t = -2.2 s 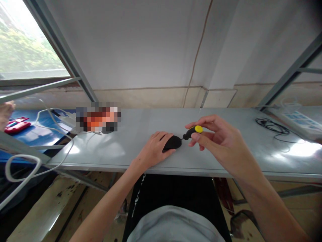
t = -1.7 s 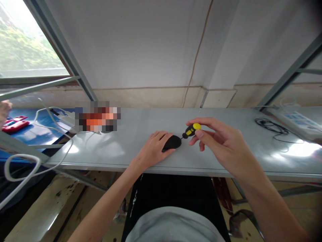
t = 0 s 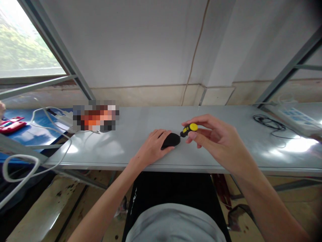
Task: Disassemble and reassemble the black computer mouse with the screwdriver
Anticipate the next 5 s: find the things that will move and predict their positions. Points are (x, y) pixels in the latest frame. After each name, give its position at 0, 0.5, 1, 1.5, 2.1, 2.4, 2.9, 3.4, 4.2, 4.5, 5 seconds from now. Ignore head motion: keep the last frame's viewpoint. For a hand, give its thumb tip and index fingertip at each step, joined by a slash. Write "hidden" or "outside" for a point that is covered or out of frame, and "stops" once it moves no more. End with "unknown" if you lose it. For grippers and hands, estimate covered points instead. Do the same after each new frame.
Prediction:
right hand: (187, 134)/(187, 126) (190, 129)/(186, 120) (188, 130)/(185, 123) (190, 128)/(189, 120) (190, 128)/(186, 122) (191, 127)/(185, 119) (186, 132)/(192, 125) (190, 127)/(185, 120) (192, 125)/(184, 122) (187, 131)/(191, 125) (190, 129)/(185, 124)

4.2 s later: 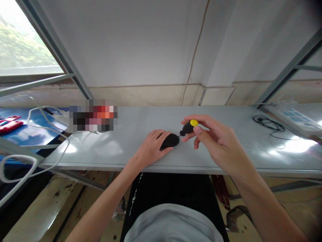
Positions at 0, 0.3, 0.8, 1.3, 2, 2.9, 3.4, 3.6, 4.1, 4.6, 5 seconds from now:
right hand: (191, 126)/(183, 121) (186, 131)/(190, 125) (189, 129)/(184, 124) (183, 134)/(186, 126) (185, 134)/(194, 126) (186, 133)/(193, 124) (191, 126)/(183, 120) (186, 133)/(187, 121) (189, 130)/(184, 123) (185, 133)/(189, 126) (189, 125)/(183, 119)

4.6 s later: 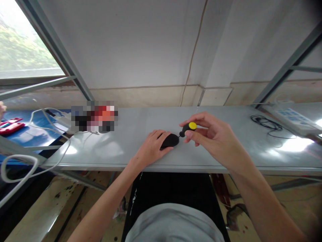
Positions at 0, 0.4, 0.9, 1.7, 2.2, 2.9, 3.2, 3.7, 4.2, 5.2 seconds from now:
right hand: (184, 132)/(188, 126) (188, 125)/(182, 119) (187, 127)/(182, 120) (188, 128)/(183, 122) (184, 132)/(191, 125) (191, 125)/(183, 118) (186, 130)/(187, 120) (187, 130)/(188, 123) (188, 128)/(184, 120) (187, 127)/(180, 121)

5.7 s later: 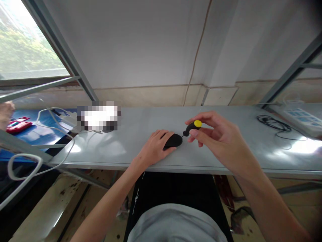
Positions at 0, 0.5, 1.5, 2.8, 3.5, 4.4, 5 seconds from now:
right hand: (188, 130)/(191, 123) (192, 127)/(184, 120) stops

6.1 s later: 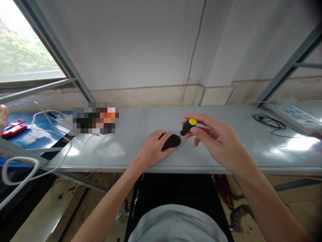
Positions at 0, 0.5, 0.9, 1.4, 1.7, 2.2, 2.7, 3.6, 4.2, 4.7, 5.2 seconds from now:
black and yellow screwdriver: (187, 127) (186, 129) (186, 130) (191, 131) (187, 130) (187, 129) (187, 129) (188, 128) (189, 127) (190, 127) (194, 123)
right hand: (190, 128)/(181, 118) (184, 134)/(181, 121) (185, 131)/(183, 124) (188, 135)/(188, 125) (186, 132)/(183, 124) (184, 135)/(186, 123) (187, 133)/(182, 123) (187, 131)/(188, 122) (190, 129)/(186, 120) (191, 129)/(188, 119) (198, 124)/(198, 113)

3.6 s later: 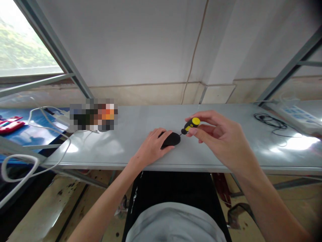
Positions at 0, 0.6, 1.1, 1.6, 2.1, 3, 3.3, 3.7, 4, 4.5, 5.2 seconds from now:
black and yellow screwdriver: (189, 126) (189, 125) (190, 125) (195, 121) (192, 122) (192, 122) (199, 127) (200, 143) (199, 144) (200, 146) (202, 147)
left hand: (172, 146)/(173, 132) (173, 146)/(172, 132) (172, 146)/(173, 132) (172, 145)/(171, 130) (173, 142)/(172, 131) (169, 137)/(169, 137) (169, 137)/(170, 137) (176, 139)/(177, 139) (189, 144)/(187, 144) (191, 139)/(190, 142) (195, 142)/(192, 145)
right hand: (187, 129)/(189, 120) (190, 127)/(187, 118) (192, 127)/(189, 117) (199, 122)/(199, 111) (197, 122)/(197, 112) (197, 124)/(197, 115) (206, 134)/(207, 123) (206, 152)/(202, 147) (206, 153)/(200, 151) (205, 155)/(201, 148) (204, 154)/(202, 143)

